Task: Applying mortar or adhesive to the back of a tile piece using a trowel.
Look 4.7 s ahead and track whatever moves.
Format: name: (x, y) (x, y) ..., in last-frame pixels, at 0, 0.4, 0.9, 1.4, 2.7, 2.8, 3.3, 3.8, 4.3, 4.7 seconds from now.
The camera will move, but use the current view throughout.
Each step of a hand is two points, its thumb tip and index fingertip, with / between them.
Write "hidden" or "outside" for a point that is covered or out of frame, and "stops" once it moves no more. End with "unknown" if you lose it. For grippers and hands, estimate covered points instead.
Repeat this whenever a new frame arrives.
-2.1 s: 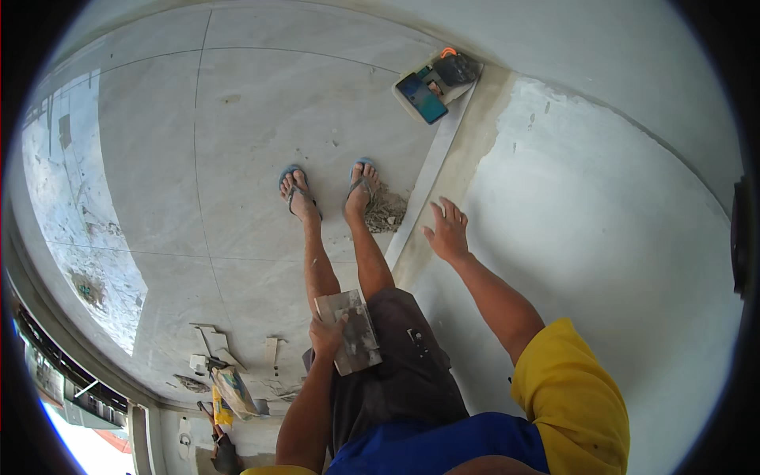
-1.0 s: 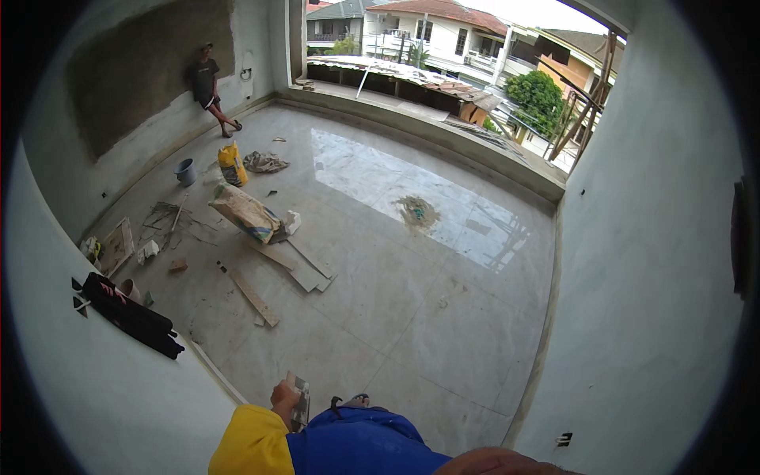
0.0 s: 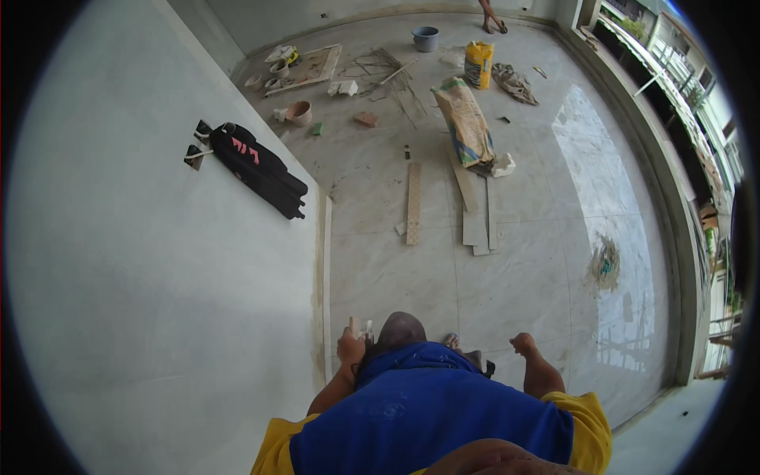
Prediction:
rectangular steel trowel with wooden handle: (362, 337) (330, 321) (310, 220) (311, 132) (272, 69) (271, 67) (251, 80) (210, 104) (194, 133) (178, 142)
small dark metal scraper: hidden hidden hidden (329, 153) (269, 59) (268, 58) (244, 68) (204, 94) (190, 126) (201, 133)
left hand: (362, 337)/(351, 334) (335, 314)/(327, 315) (308, 209)/(302, 210) (313, 128)/(309, 133) (279, 70)/(268, 69) (278, 67)/(265, 65) (259, 76)/(245, 78) (217, 99)/(205, 105) (201, 126)/(192, 135) (178, 141)/(174, 151)
right hand: (510, 346)/(512, 345) (468, 263)/(471, 265) (426, 228)/(432, 237) (327, 142)/(340, 149) (271, 58)/(268, 59) (271, 56)/(268, 57) (248, 66)/(242, 68) (213, 93)/(206, 94) (195, 121)/(188, 125) (194, 135)/(201, 136)

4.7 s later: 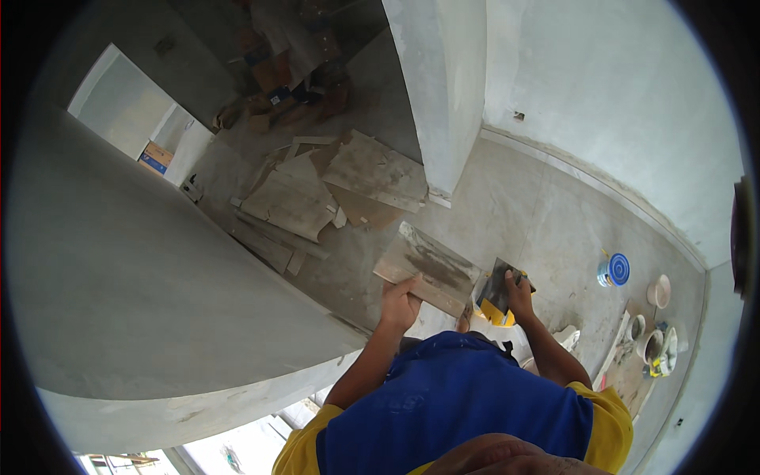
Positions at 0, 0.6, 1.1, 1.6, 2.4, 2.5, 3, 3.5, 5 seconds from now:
rectangular steel trowel with wooden handle: (426, 270) (401, 261) (365, 198) (357, 183) (380, 183) (383, 181) (384, 180) (399, 194) (364, 268)
small dark metal scraper: (505, 286) (401, 246) (346, 215) (414, 137) (398, 155) (375, 186) (372, 186) (383, 181) (502, 248)
left hand: (415, 277)/(408, 255) (400, 245)/(421, 243) (366, 190)/(385, 190) (358, 180)/(373, 184) (383, 174)/(401, 178) (383, 175)/(401, 179) (381, 177)/(402, 176) (378, 192)/(393, 188) (366, 246)/(374, 258)
right hand: (507, 271)/(501, 282) (421, 251)/(400, 226) (369, 207)/(346, 190) (412, 145)/(412, 135) (409, 164)/(398, 153) (398, 180)/(382, 173) (391, 187)/(376, 182) (401, 181)/(385, 178) (497, 236)/(504, 252)

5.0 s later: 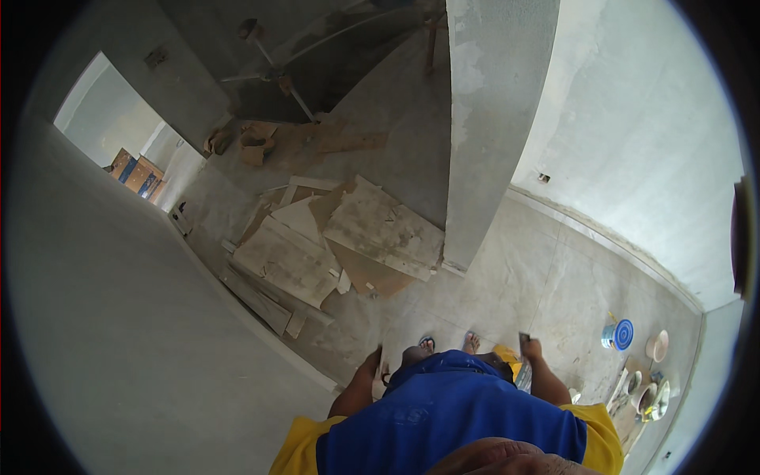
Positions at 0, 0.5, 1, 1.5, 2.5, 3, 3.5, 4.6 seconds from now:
rectangular steel trowel with wooden handle: (380, 366) (378, 343) (366, 387) (376, 348) (417, 365) (417, 382) (390, 363) (347, 345)
small dark metal scraper: (524, 344) (508, 349) (508, 335) (506, 358) (539, 332) (519, 328) (510, 319) (450, 293)
left hand: (381, 343)/(390, 354) (374, 332)/(384, 345) (363, 368)/(374, 379) (374, 329)/(379, 344) (416, 350)/(423, 361) (417, 371)/(419, 380) (393, 353)/(393, 355) (326, 338)/(336, 338)
right hand: (520, 334)/(525, 346) (502, 342)/(507, 350) (502, 325)/(506, 335) (503, 349)/(508, 359) (534, 320)/(537, 331) (511, 319)/(517, 327) (502, 309)/(510, 318) (443, 294)/(451, 293)

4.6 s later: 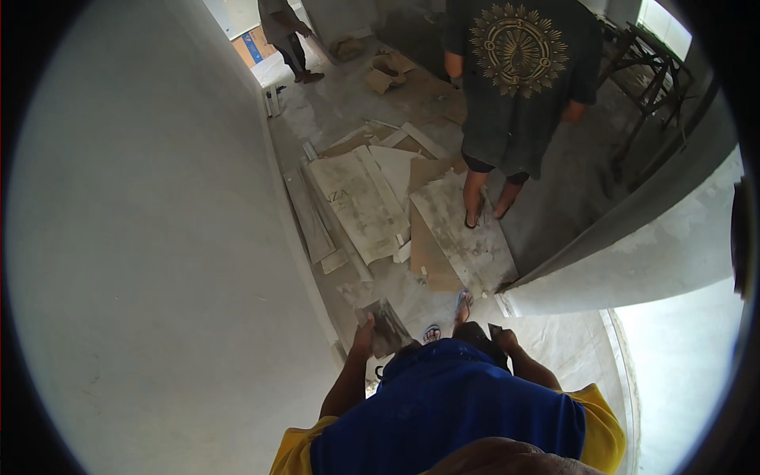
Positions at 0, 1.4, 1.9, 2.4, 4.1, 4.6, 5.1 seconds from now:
rectangular steel trowel with wooden handle: (385, 329) (419, 283) stops
small dark metal scraper: (495, 335) (513, 287) (513, 286) (516, 281) (515, 284) hidden hidden
left hand: (371, 313)/(377, 315) (428, 282)/(411, 287) (429, 277)/(412, 284) (431, 275)/(414, 282) (435, 280)/(419, 287) stops
right hand: (490, 332)/(496, 334) (509, 284)/(513, 290) (506, 294)/(509, 293) (510, 286)/(512, 289) (509, 286)/(511, 291) unknown

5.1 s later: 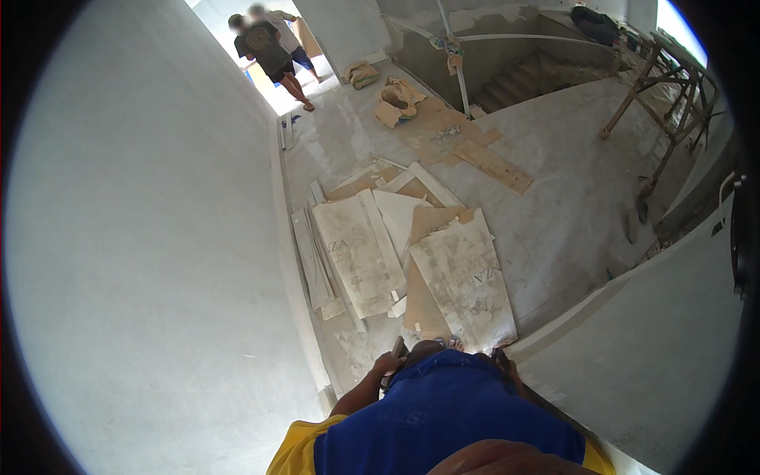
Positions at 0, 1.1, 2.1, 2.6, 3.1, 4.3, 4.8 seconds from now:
rectangular steel trowel with wooden handle: (397, 356) (397, 357) (399, 357) (398, 357) (398, 356) (397, 355) (393, 336)
left hand: (407, 358)/(393, 360) (407, 360)/(394, 361) (408, 360)/(395, 362) (409, 359)/(395, 362) (409, 359)/(396, 361) (407, 359)/(394, 361) (400, 340)/(389, 339)

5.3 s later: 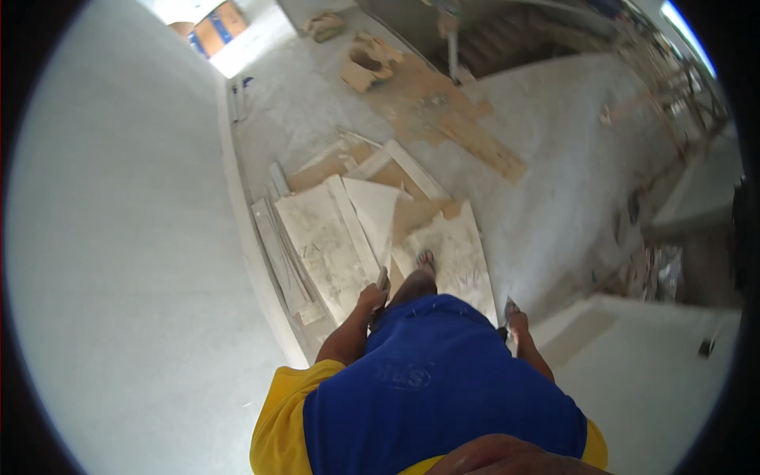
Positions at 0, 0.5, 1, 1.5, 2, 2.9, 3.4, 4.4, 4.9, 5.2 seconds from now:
rectangular steel trowel with wooden handle: (380, 292) (352, 247) (359, 180) (311, 118) (278, 77) (266, 71) (234, 53) (240, 43) (237, 41) (226, 33)
small dark metal scraper: (511, 310) (493, 207) (459, 89) (392, 55) (373, 53) (303, 24) (304, 20) (269, 13) outside hidden
left hand: (387, 290)/(376, 289) (358, 237)/(349, 245) (365, 176)/(361, 186) (335, 134)/(329, 146) (280, 70)/(274, 80) (270, 66)/(268, 76) (235, 48)/(232, 56) (243, 39)/(240, 47) (240, 37)/(238, 43) (227, 29)/(224, 35)
right hand: (511, 304)/(509, 315) (491, 198)/(497, 210) (449, 85)/(461, 91) (386, 52)/(395, 54) (368, 50)/(377, 54) (299, 23)/(307, 24) (300, 18)/(306, 20) (265, 13)/(271, 13) outside unknown

